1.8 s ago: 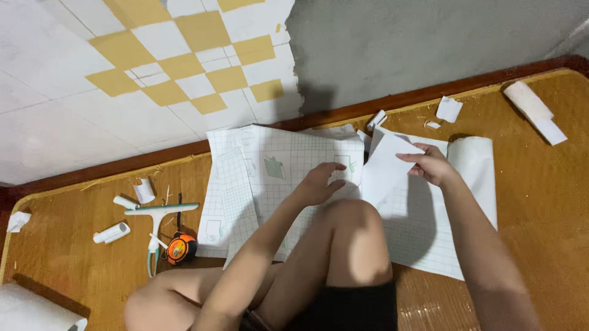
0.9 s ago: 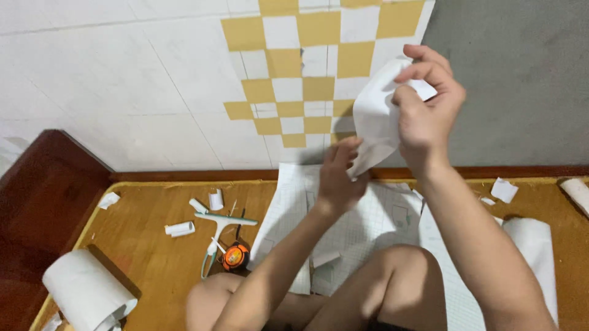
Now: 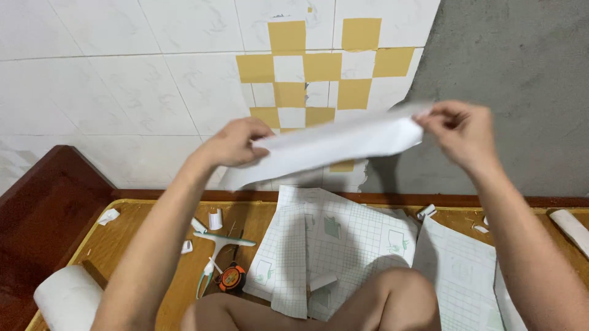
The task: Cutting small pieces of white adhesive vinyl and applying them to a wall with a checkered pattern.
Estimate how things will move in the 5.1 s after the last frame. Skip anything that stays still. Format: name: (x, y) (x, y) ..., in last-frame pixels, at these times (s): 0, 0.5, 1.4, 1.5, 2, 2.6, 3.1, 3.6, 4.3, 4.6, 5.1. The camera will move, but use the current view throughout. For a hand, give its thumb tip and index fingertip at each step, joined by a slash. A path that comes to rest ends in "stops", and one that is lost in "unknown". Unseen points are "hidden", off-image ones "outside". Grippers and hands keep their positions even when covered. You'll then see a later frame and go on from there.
white adhesive vinyl strip: (327, 147) (341, 126) (334, 84) (334, 62) (337, 8) (337, 15) (333, 49) (335, 49) (332, 86) stops
left hand: (262, 155)/(268, 147) (226, 126)/(227, 119) (229, 87)/(224, 82) (237, 70)/(229, 57) (239, 18)/outside (237, 24)/(219, 0) (243, 55)/(225, 37) (244, 54)/(229, 38) (253, 93)/(247, 83) stops
right hand: (423, 119)/(425, 115) (448, 108)/(461, 109) (438, 84)/(448, 76) (436, 63)/(446, 49) (429, 14)/(442, 9) (431, 24)/(439, 20) (416, 55)/(422, 53) (419, 55)/(424, 52) (404, 88)/(411, 88) (403, 92)/(410, 93) (404, 93)/(412, 93)

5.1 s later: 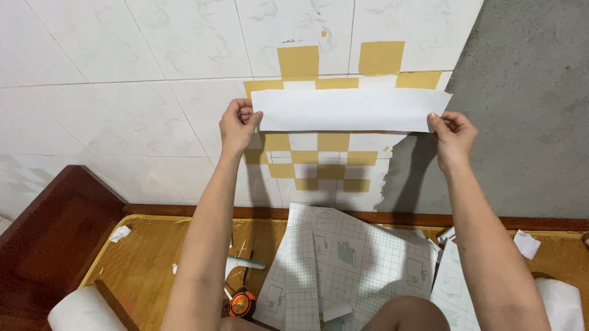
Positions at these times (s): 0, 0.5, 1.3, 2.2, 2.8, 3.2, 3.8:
white adhesive vinyl strip: (348, 110) (350, 115) (355, 138) (299, 194) (324, 200) (326, 188) (381, 164)
left hand: (260, 116)/(252, 106) (253, 120)/(247, 112) (243, 142)/(237, 140) (303, 161)/(298, 152) (310, 155)/(295, 115) (318, 196)/(313, 181) (336, 238)/(330, 223)
right hand: (431, 114)/(440, 114) (444, 121)/(449, 119) (462, 144)/(468, 140) (377, 172)/(390, 141) (337, 147)/(341, 146) (343, 149)/(349, 124) (411, 128)/(425, 125)

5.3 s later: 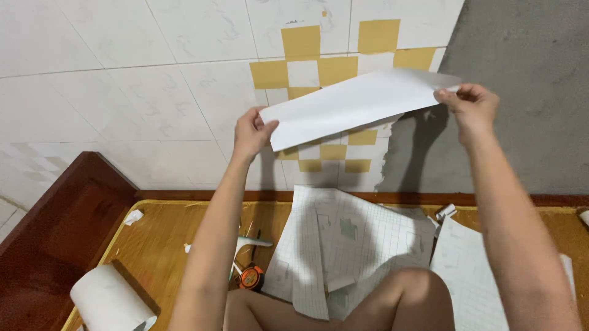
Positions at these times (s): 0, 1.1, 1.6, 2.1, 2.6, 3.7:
white adhesive vinyl strip: (354, 106) (336, 75) (337, 75) (348, 129) (302, 208) (323, 183)
left hand: (273, 125)/(269, 112) (252, 74)/(239, 61) (255, 75)/(240, 65) (266, 126)/(253, 110) (300, 172)/(308, 156) outside
right hand: (443, 93)/(452, 92) (408, 76)/(419, 77) (416, 77)/(420, 75) (427, 133)/(433, 136) (314, 209)/(316, 148) (334, 165)/(337, 159)

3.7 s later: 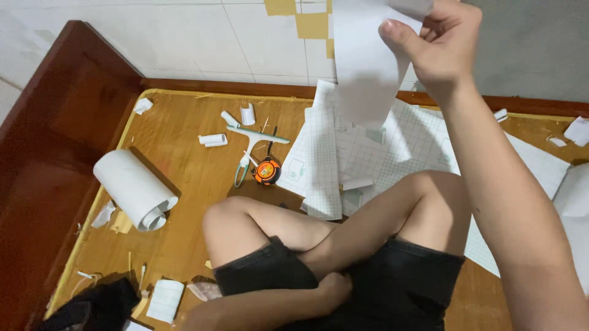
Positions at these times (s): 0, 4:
left hand: (347, 306)/(342, 306) (312, 224)/(315, 218)

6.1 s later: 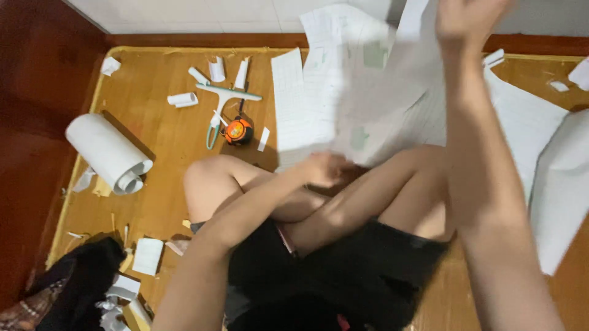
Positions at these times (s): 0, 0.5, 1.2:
white adhesive vinyl strip: (403, 48) (439, 33) (424, 114)
large grid-printed backing sheet: (364, 92) (396, 92) (352, 125)
left hand: (343, 175)/(345, 167) (377, 73)/(375, 59) (391, 77)/(380, 71)

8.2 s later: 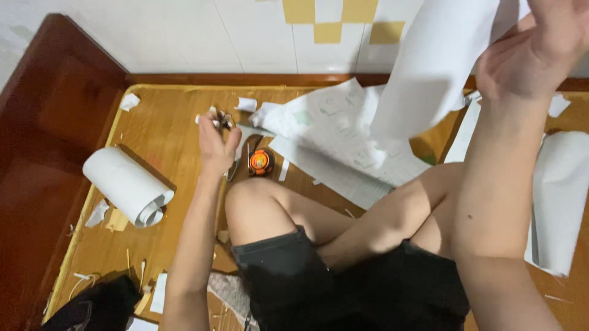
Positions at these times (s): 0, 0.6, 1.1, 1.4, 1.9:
white adhesive vinyl strip: hidden (398, 50) (413, 32) outside outside
small scissors: (224, 120) (351, 101) (323, 113) (316, 141) (291, 104)
left hand: (238, 129)/(220, 114) (370, 108)/(376, 80) (328, 123)/(339, 91) (318, 146)/(307, 112) (301, 106)/(302, 102)

